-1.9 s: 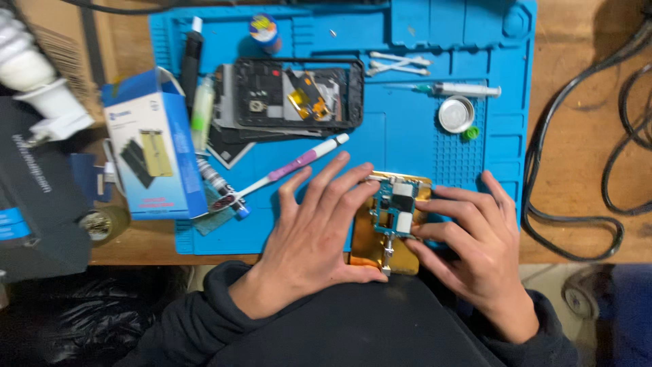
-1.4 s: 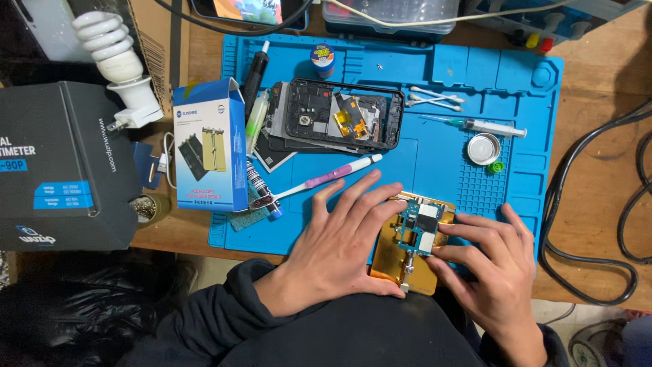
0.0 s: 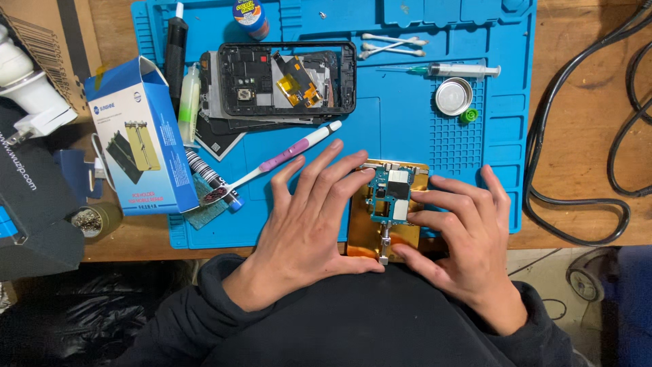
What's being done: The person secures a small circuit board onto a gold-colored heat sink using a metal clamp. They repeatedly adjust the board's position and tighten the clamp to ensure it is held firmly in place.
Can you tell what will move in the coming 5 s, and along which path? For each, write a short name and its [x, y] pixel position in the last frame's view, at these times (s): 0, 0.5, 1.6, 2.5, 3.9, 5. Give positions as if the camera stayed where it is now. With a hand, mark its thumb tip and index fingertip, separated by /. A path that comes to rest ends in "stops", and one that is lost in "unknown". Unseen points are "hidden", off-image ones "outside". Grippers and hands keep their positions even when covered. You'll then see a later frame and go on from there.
right hand: [393, 245]/[413, 216] [403, 223]/[414, 218] [403, 222]/[413, 217] [410, 225]/[416, 219] [406, 216]/[412, 214] [396, 225]/[412, 212]

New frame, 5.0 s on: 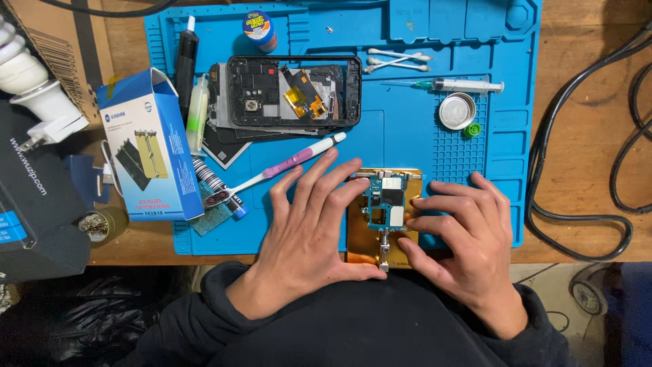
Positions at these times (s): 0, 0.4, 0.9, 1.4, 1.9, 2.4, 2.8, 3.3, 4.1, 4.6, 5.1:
right hand: [396, 236]/[412, 223] [400, 228]/[412, 224] [398, 235]/[410, 222] [376, 257]/[389, 244] [376, 259]/[389, 246] [378, 259]/[389, 244] [378, 258]/[389, 244] [379, 260]/[392, 244] [396, 230]/[410, 219] [396, 230]/[408, 226] [392, 235]/[412, 226]

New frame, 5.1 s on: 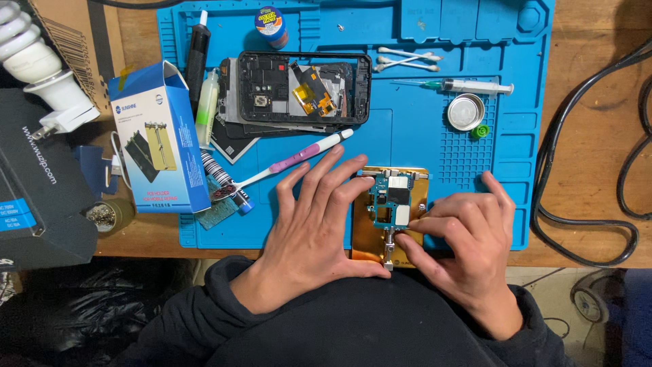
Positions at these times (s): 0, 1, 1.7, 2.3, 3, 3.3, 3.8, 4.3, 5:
right hand: [396, 233]/[416, 225] [390, 251]/[389, 242] [389, 244]/[395, 244] [387, 264]/[396, 253] [390, 262]/[384, 254] [402, 235]/[416, 220] [400, 230]/[419, 226] [402, 233]/[420, 232] [406, 237]/[422, 236]

